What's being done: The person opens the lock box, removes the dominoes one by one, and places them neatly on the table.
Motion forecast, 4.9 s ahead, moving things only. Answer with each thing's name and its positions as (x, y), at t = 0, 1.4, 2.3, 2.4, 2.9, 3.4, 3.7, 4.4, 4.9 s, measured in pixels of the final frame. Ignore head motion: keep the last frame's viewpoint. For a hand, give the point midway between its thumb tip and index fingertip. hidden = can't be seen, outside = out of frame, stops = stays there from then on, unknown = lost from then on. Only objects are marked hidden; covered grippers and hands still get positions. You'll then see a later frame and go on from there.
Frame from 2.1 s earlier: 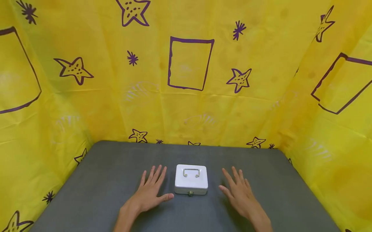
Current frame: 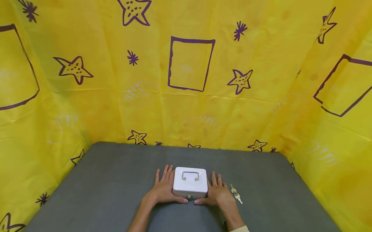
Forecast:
left hand: (179, 185) (178, 178) stops

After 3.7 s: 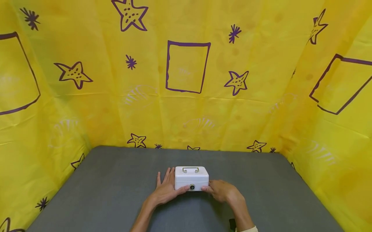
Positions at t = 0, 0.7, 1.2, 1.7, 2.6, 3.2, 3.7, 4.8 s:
bunch of small keys: (236, 195) (236, 195) (236, 195) (233, 191) (230, 189) (208, 191) (194, 189) hidden
right hand: (204, 192) (216, 185) (232, 190) (232, 194) (232, 193) (210, 199) (195, 200) (189, 194)

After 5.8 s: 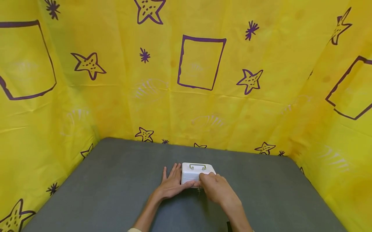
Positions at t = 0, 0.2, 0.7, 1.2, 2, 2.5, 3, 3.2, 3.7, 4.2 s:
bunch of small keys: (199, 189) (199, 191) (198, 191) (198, 190) (197, 189) (198, 191) (198, 203) stops
right hand: (199, 188) (199, 188) (196, 191) (199, 193) (199, 199) (201, 198) (203, 175) (202, 177) (203, 186) (202, 184)

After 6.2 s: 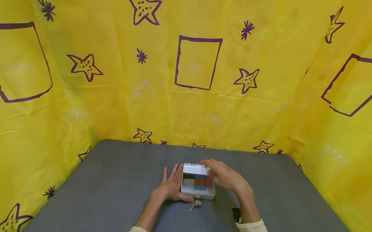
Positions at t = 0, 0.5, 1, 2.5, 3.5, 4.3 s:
pink domino: (208, 182) (208, 182) (208, 182) (207, 182) (208, 185) (230, 171)
right hand: (203, 169) (207, 160) (206, 158) (207, 184) (208, 185) (229, 171)

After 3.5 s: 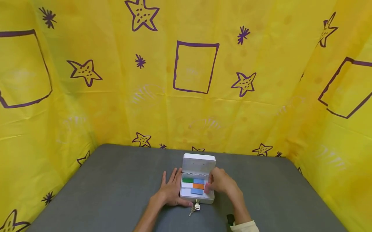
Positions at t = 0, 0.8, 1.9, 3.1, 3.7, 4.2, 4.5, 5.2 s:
pink domino: (207, 188) (229, 174) (235, 192) stops
right hand: (207, 188) (228, 174) (233, 190) (229, 182) (211, 181) (197, 187) (195, 189) (193, 191)

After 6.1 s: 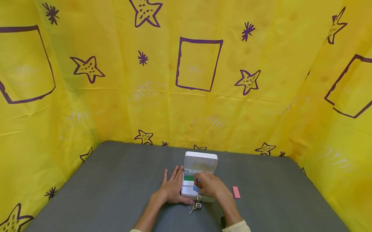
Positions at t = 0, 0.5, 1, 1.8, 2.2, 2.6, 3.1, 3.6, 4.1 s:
light blue domino: (197, 188) (197, 180) (200, 177) (204, 176) (206, 175) (211, 177) (212, 178) (229, 181) (241, 191)
right hand: (196, 192) (195, 183) (199, 179) (204, 178) (205, 176) (209, 177) (210, 178) (227, 180) (241, 188)

